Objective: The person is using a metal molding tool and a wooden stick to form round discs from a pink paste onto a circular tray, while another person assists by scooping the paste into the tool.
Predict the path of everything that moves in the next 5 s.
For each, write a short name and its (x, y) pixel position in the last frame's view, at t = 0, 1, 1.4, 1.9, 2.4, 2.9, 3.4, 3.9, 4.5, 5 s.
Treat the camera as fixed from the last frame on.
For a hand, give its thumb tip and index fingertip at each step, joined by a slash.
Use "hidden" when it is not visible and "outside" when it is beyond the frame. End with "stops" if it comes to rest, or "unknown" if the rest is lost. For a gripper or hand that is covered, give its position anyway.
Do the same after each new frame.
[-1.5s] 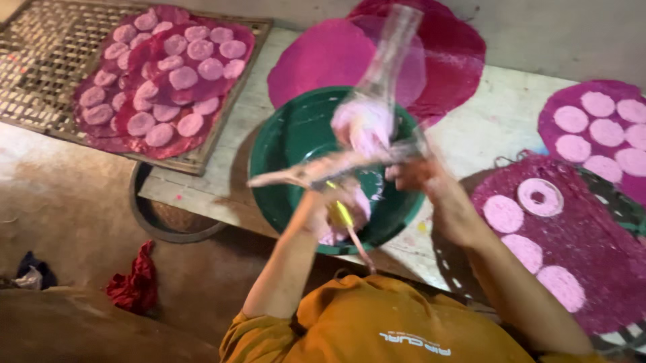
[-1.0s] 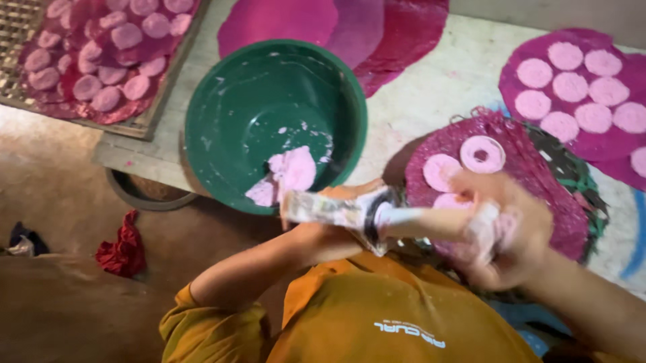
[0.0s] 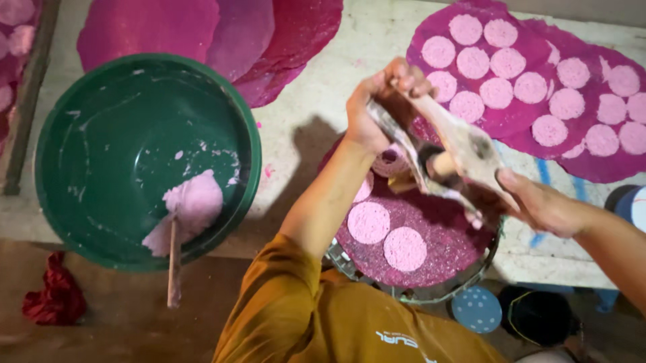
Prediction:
wooden lever press with brass nozzle: (446, 161) (433, 138) (481, 151) (538, 216) (571, 235) (532, 224) (453, 187) (436, 184) (422, 176) (430, 170)
white ring mold: (390, 159) (390, 159) (396, 166) (408, 171) (438, 197) (414, 206) (403, 205) stops
left hand: (378, 76)/(393, 86) (381, 83)/(405, 101) (364, 169)/(377, 150) (407, 189)/(395, 134) (436, 219)/(425, 157) (403, 216)/(401, 194) (368, 119)/(389, 130) (354, 133)/(366, 136) (353, 112)/(362, 118) (365, 105)/(373, 112)
right hand: (503, 171)/(472, 189) (477, 160)/(446, 179) (512, 199)/(463, 174) (563, 280)/(506, 225) (591, 306)/(541, 234) (564, 289)/(502, 234) (492, 196)/(478, 211) (464, 193)/(463, 227) (453, 192)/(446, 213) (465, 185)/(464, 214)

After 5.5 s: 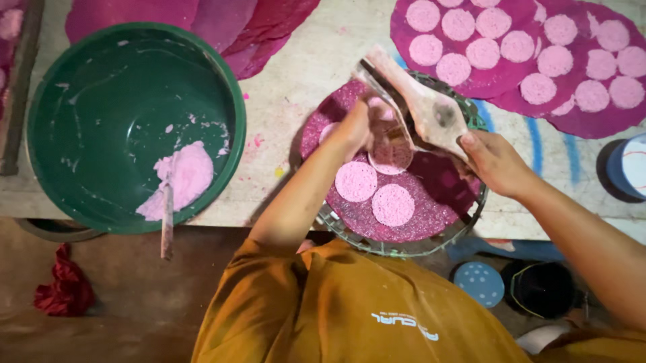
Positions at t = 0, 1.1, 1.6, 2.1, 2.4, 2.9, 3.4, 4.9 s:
wooden lever press with brass nozzle: (429, 119) (568, 187) (574, 190) (607, 190) (511, 156) (296, 126) (160, 204) (187, 129)
white ring mold: (390, 153) (412, 153) (409, 153) (465, 163) (451, 179) stops
left hand: (372, 92)/(384, 94) (403, 181)/(414, 149) (409, 180)/(421, 119) (474, 195)/(500, 114) (458, 228)/(464, 163) (142, 262)/(57, 200) (92, 286)/(40, 288) (99, 114)/(143, 91)
right hand: (464, 136)/(462, 162) (581, 235)/(537, 185) (589, 238)/(540, 197) (607, 241)/(534, 207) (518, 194)/(480, 224) (339, 141)/(286, 202) (262, 200)/(206, 265) (221, 136)/(243, 150)

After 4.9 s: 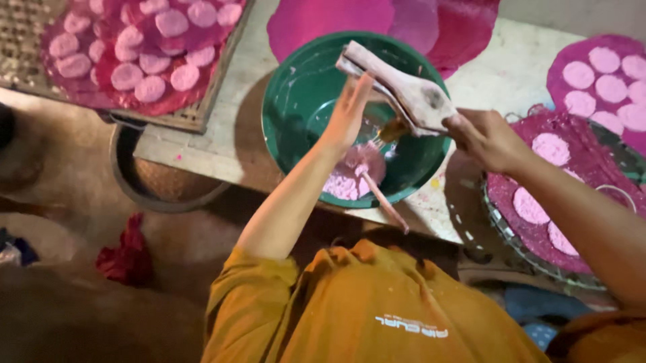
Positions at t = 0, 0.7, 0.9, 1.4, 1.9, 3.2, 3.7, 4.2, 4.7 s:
wooden lever press with brass nozzle: (416, 103) (417, 245) (415, 270) (362, 180) (400, 182) (301, 147) (317, 153) (296, 126) (344, 135)
wooden scooping stick: (382, 199) (382, 199) (382, 199) (382, 199) hidden (384, 166) (382, 175) (414, 176) (420, 136)
left hand: (362, 74)/(378, 67) (421, 241)/(446, 210) (402, 267)/(420, 252) (322, 203)/(349, 201) (370, 217)/(394, 203) (311, 141)/(308, 129) (301, 143)/(303, 127) (310, 119)/(283, 91) (353, 146)/(359, 132)
right hand: (451, 113)/(449, 131) (470, 273)/(481, 208) (479, 293)/(474, 252) (504, 184)/(514, 178) (480, 217)/(503, 198) (391, 173)/(386, 167) (395, 190)/(380, 172) (427, 186)/(416, 175) (380, 144)/(375, 134)

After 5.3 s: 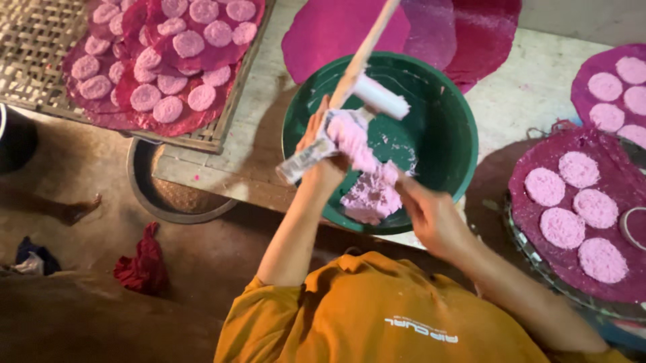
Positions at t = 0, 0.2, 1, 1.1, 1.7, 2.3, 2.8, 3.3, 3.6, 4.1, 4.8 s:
wooden lever press with brass nozzle: (343, 121) (348, 127) (366, 179) (360, 169) (361, 162) (358, 163) (334, 132) (356, 124) (326, 119) (306, 116) (510, 254)
wooden scooping stick: (399, 182) (422, 163) (455, 187) (478, 186) (491, 162) (489, 173) (436, 168) (408, 164) (443, 150) (409, 154) (387, 182)
left hand: (355, 143)/(338, 111) (360, 148)/(346, 116) (374, 206)/(372, 170) (362, 190)/(358, 186) (349, 150)/(369, 151) (360, 176)/(361, 133) (350, 141)/(330, 110) (364, 151)/(353, 124) (326, 158)/(329, 132) (312, 151)/(316, 122) (493, 277)/(490, 256)
right hand: (403, 200)/(393, 175) (417, 180)/(411, 156) (402, 202)/(396, 191) (437, 200)/(424, 187) (460, 176)/(438, 163) (450, 190)/(440, 174) (424, 173)/(419, 155) (409, 180)/(404, 165) (443, 168)/(441, 148) (416, 174)/(405, 153) (622, 303)/(631, 273)

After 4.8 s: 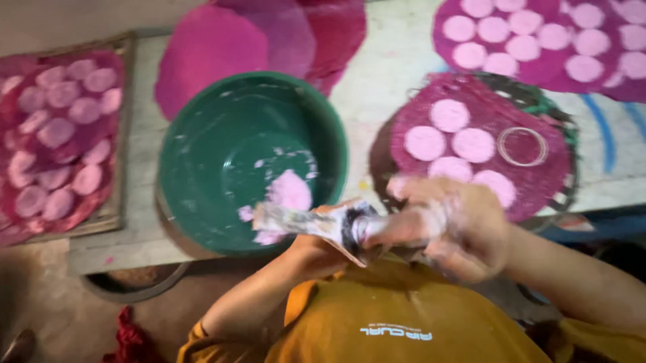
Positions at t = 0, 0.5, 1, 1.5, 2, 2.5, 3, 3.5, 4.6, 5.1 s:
wooden lever press with brass nozzle: (368, 227) (532, 176) outside (589, 159) (572, 125) (521, 117) (530, 115) (516, 125) (614, 99) outside
white ring mold: (522, 146) (522, 146) (496, 146) (478, 162) (478, 162) (478, 162) (478, 162) (478, 162) (491, 157) (496, 110)
wooden scooping stick: (290, 186) (290, 208) stops
left hand: (380, 249)/(376, 228) (522, 196)/(521, 171) (502, 162)/(503, 156) (506, 104)/(545, 76) (499, 86)/(512, 64) (431, 88)/(444, 90) (448, 86)/(457, 89) (438, 87)/(448, 92) (509, 179)/(489, 140) (505, 131)/(492, 81)
right hand: (439, 246)/(438, 214) (589, 204)/(536, 157) outside (637, 166)/(569, 189) (612, 120)/(601, 152) (557, 116)/(559, 153) (565, 119)/(565, 141) (550, 128)/(556, 158) outside/(599, 137) outside/(640, 129)

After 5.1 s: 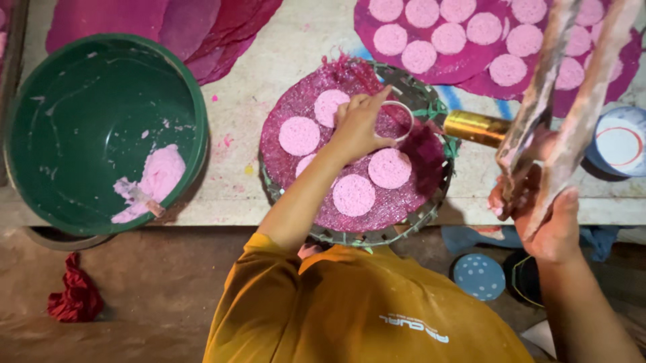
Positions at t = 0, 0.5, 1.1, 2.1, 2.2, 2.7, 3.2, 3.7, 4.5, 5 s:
wooden lever press with brass nozzle: (540, 146) (441, 131) (376, 110) (427, 83) (410, 90) (229, 344) (18, 257) outside (4, 186) (20, 172)
white ring mold: (392, 122) (380, 131) (380, 131) (380, 131) (380, 131) (380, 131) hidden hidden hidden hidden
wooden scooping stick: (145, 202) (145, 202) (145, 202) (145, 202) (145, 202) (145, 202) (143, 201) (140, 200) (153, 197) (130, 185)
left hand: (395, 148)/(388, 88) (375, 98)/(390, 78) (307, 61)/(316, 80) (392, 80)/(378, 85) (393, 137)/(394, 130) (233, 315)/(253, 298) (7, 280)/(41, 250) (7, 193)/outside (27, 183)/outside (52, 186)/(9, 164)
right hand: (583, 193)/(510, 174) (487, 145)/(457, 174) (404, 114)/(428, 145) (460, 97)/(469, 113) (454, 124)/(463, 111) outside/(254, 331) (120, 238)/(119, 225) (144, 217)/(144, 201) (161, 208)/(171, 204) (131, 196)/(146, 181)

